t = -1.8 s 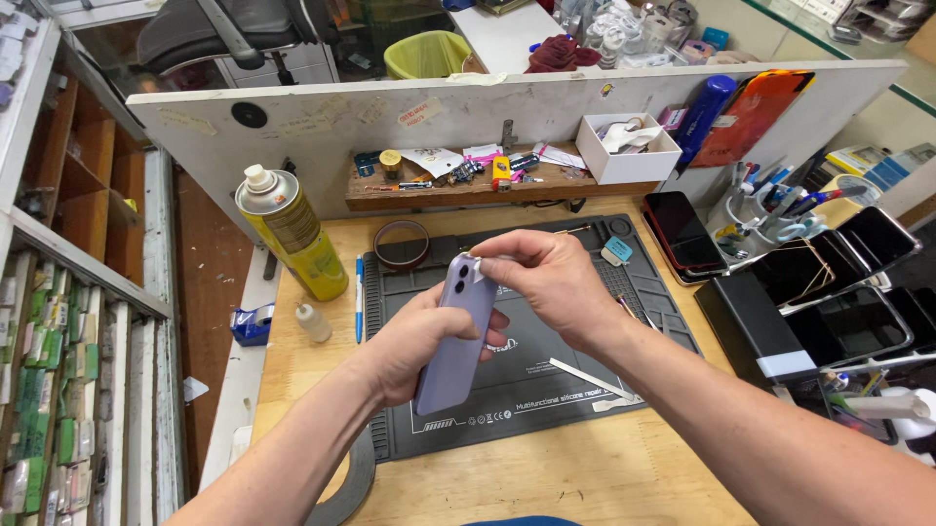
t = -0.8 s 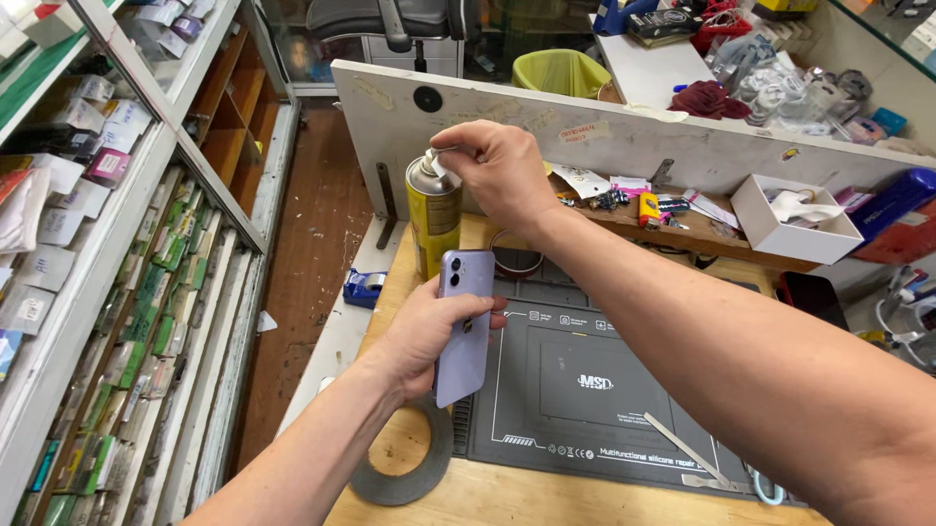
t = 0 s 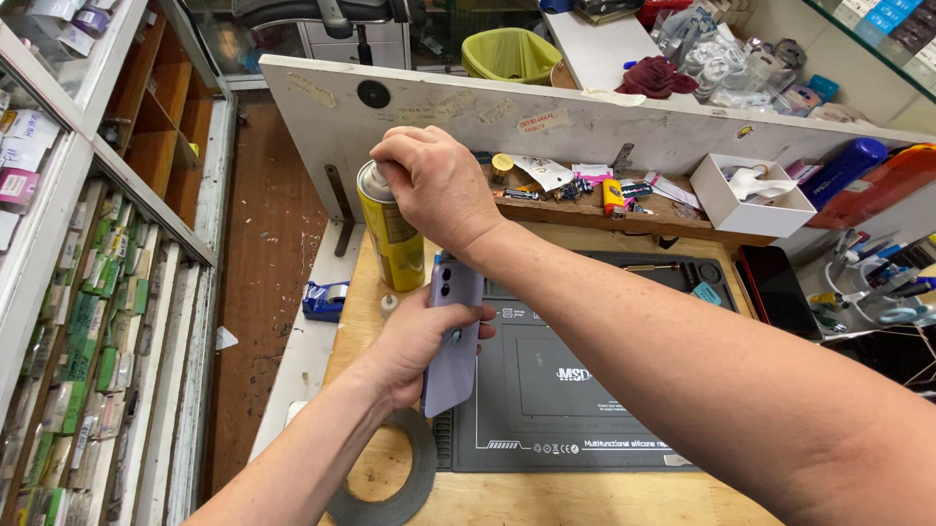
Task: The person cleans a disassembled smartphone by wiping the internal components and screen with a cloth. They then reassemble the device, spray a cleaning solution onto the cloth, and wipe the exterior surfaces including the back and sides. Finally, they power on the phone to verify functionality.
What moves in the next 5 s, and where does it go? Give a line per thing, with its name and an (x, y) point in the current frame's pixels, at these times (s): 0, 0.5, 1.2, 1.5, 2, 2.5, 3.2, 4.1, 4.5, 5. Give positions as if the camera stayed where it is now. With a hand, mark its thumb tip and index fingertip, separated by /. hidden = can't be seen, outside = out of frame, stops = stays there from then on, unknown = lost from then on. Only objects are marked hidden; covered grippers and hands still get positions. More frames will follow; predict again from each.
purple smartphone: (453, 338) (457, 344) (570, 347) (567, 365) (566, 363) (598, 352) (599, 343) (605, 352) (606, 352) (571, 337)
small white cloth: (380, 168) (382, 167) (588, 316) (579, 331) (584, 329) (606, 318) (632, 315) (626, 319) (627, 318) (602, 335)
left hand: (477, 311)/(481, 295) (480, 319)/(484, 299) (586, 354)/(585, 344) (584, 347)/(582, 339) (579, 344)/(576, 341) (606, 329)/(603, 330) (610, 328)/(603, 323) (616, 334)/(609, 329) (626, 332)/(617, 326) (577, 345)/(571, 337)
right hand: (383, 164)/(382, 159) (387, 157)/(383, 149) (604, 312)/(596, 295) (589, 331)/(580, 313) (594, 331)/(588, 317) (618, 321)/(614, 310) (644, 315)/(640, 305) (644, 318)/(638, 306) (648, 323)/(642, 308) (617, 335)/(608, 320)

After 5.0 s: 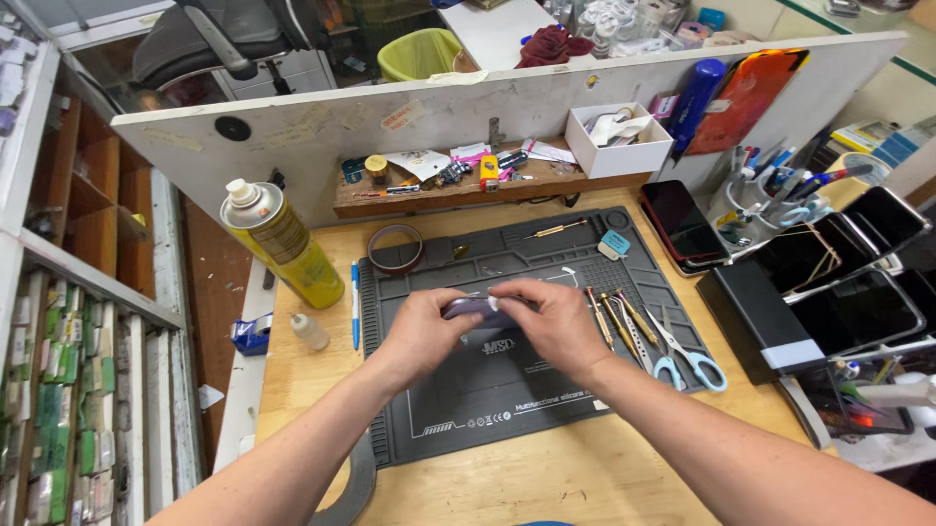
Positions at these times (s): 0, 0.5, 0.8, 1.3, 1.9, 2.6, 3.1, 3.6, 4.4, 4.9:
purple smartphone: (475, 311) (477, 318) (466, 320) (478, 320) (490, 315) (488, 319) (495, 316) (495, 316) (491, 319) (498, 316)
small white cloth: (493, 302) (509, 301) (461, 310) (491, 304) (515, 300) (505, 306) (530, 298) (522, 300) (519, 305) (530, 292)
left hand: (480, 317)/(478, 311) (465, 325)/(460, 323) (469, 320)/(467, 310) (474, 324)/(470, 315) (481, 323)/(473, 315) stops
right hand: (505, 299)/(497, 287) (509, 299)/(503, 291) (476, 308)/(471, 296) (496, 303)/(493, 290) (520, 301)/(516, 289) (511, 304)/(509, 292) (531, 300)/(528, 286) (521, 298)/(517, 290) (517, 301)/(513, 295) (535, 295)/(530, 287)

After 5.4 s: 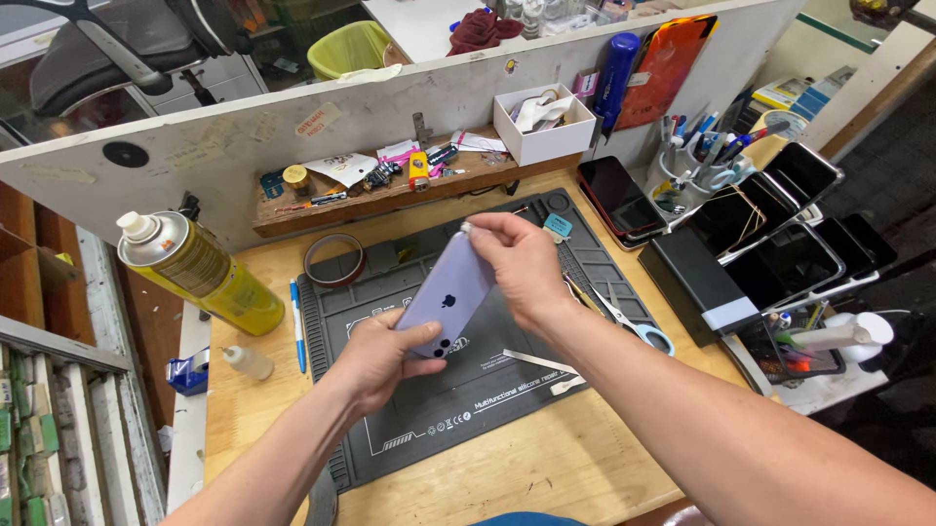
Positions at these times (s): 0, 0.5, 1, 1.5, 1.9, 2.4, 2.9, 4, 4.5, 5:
purple smartphone: (449, 297) (422, 321) (435, 315) (432, 315) (437, 313) (428, 323) (434, 329) (462, 321) (455, 310) (435, 326)
small white cloth: (467, 228) (403, 294) (433, 291) (431, 285) (432, 282) (407, 295) (400, 298) (454, 284) (460, 277) (422, 289)
left hand: (436, 326)/(442, 317) (432, 306)/(446, 293) (439, 308)/(447, 300) (443, 304)/(449, 297) (441, 304)/(448, 299) (438, 305)/(446, 303) (439, 306)/(448, 303) (476, 305)/(478, 304) (461, 298)/(467, 293) (443, 303)/(450, 303)
right hand: (468, 229)/(462, 218) (421, 289)/(413, 281) (433, 288)/(429, 278) (442, 284)/(438, 277) (440, 283)/(439, 275) (421, 291)/(419, 282) (415, 298)/(412, 290) (473, 284)/(472, 276) (462, 276)/(461, 269) (433, 284)/(432, 276)

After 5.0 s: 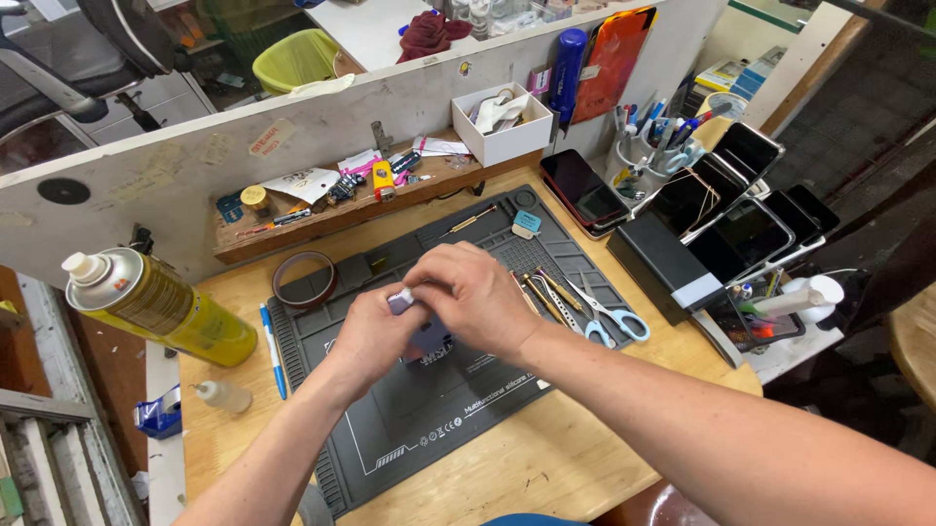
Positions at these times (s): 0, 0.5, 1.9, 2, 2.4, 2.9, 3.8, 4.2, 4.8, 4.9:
purple smartphone: (423, 330) (430, 340) (410, 350) (407, 351) (407, 346) (394, 351) (394, 358) (369, 357) (370, 356) (382, 337)
small white cloth: (407, 295) (406, 308) (434, 318) (423, 323) (421, 315) (403, 303) (423, 299) (387, 273) (337, 309) (325, 350)
left hand: (429, 307)/(435, 306) (435, 313)/(443, 311) (398, 366)/(395, 354) (396, 365)/(394, 352) (398, 363)/(394, 348) (376, 334)/(384, 321) (347, 367)/(380, 348) (328, 316)/(394, 305) (300, 303)/(391, 307) (319, 309)/(390, 310)
right hand: (418, 290)/(416, 282) (417, 303)/(414, 297) (432, 316)/(427, 305) (425, 320)/(419, 313) (424, 312)/(419, 303) (410, 296)/(408, 288) (424, 300)/(427, 299) (397, 272)/(396, 272) (341, 340)/(335, 328) (338, 375)/(327, 362)

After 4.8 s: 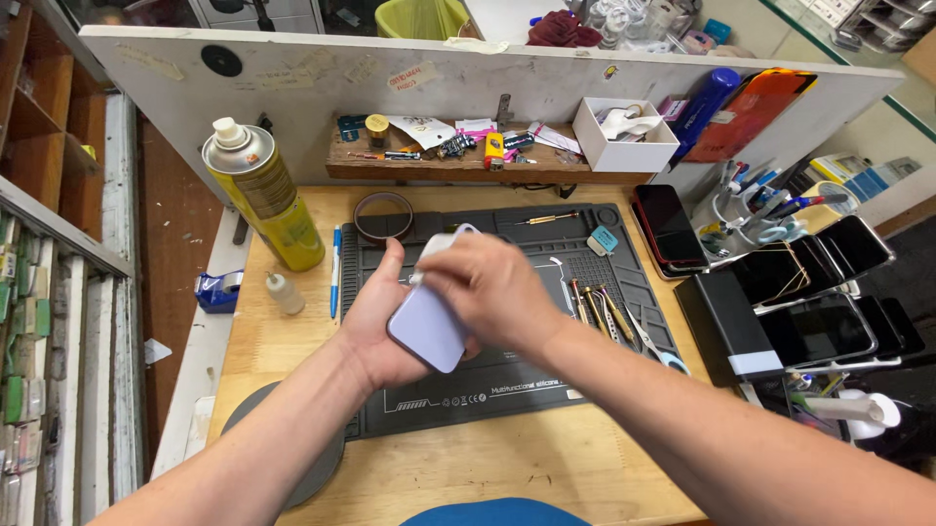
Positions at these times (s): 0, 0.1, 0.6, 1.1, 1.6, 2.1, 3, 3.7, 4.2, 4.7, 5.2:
purple smartphone: (436, 307) (448, 294) (440, 304) (439, 318) (406, 327) (416, 332) (445, 257) (430, 251) (431, 257) (438, 257) (440, 242)
small white cloth: (433, 251) (412, 286) (437, 246) (463, 237) (394, 284) (402, 293) (481, 240) hidden hidden (480, 251) hidden
left hand: (388, 236)/(471, 268) (398, 248)/(464, 271) (389, 233)/(474, 267) (397, 252)/(473, 288) (421, 289)/(446, 297) (438, 285)/(460, 296) (418, 221)/(442, 212) (402, 219)/(420, 211) (402, 224)/(425, 216) (418, 233)/(432, 215) (419, 228)/(429, 213)
right hand: (428, 281)/(424, 269) (417, 312)/(410, 298) (436, 279)/(431, 265) (441, 274)/(440, 260) (421, 312)/(402, 286) (435, 319)/(412, 301) (477, 244)/(475, 221) (468, 307)/(439, 292) (491, 256)/(471, 239) (482, 243)/(464, 231) (466, 266)/(473, 257)

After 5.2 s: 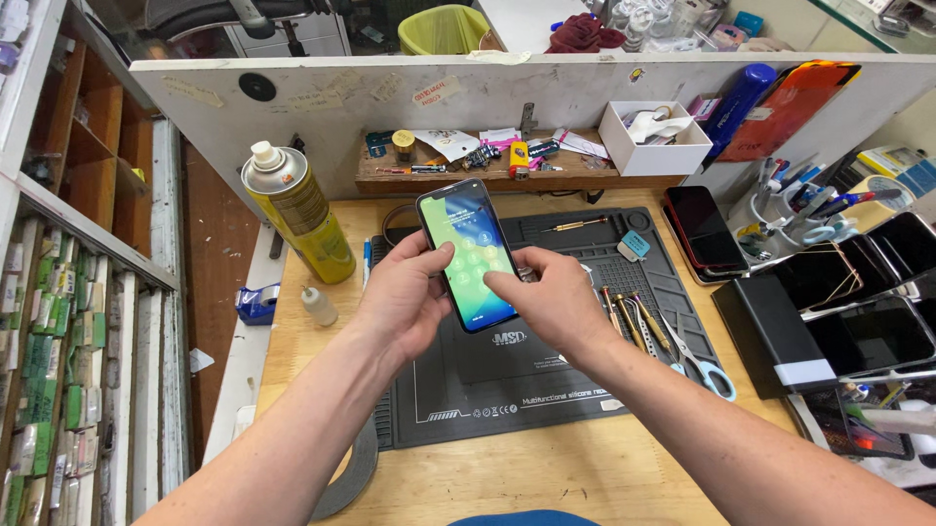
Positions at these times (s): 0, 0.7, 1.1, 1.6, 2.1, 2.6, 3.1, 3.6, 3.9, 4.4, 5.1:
purple smartphone: (468, 256) (471, 255) (472, 255) (475, 257) (477, 266) (471, 265) (466, 265) (467, 274) (467, 282) (468, 276) (463, 297)
small white cloth: hidden hidden hidden hidden hidden hidden hidden (501, 248) (506, 259) (506, 242) (495, 218)
left hand: (448, 241)/(457, 227) (427, 232)/(451, 225) (428, 233)/(451, 226) (430, 235)/(453, 230) (428, 244)/(449, 240) (425, 241)/(445, 235) (429, 251)/(451, 246) (453, 240)/(474, 246) (456, 242)/(465, 246) (457, 236)/(463, 237) (470, 249)/(499, 271)
right hand: (495, 279)/(502, 270) (485, 286)/(502, 267) (484, 286)/(502, 268) (511, 256)/(499, 288) (503, 267)/(491, 283) (486, 284)/(488, 281) (493, 264)/(475, 281) (474, 254)/(485, 230) (486, 260)/(490, 234) (514, 239)/(505, 223) (495, 210)/(490, 198)

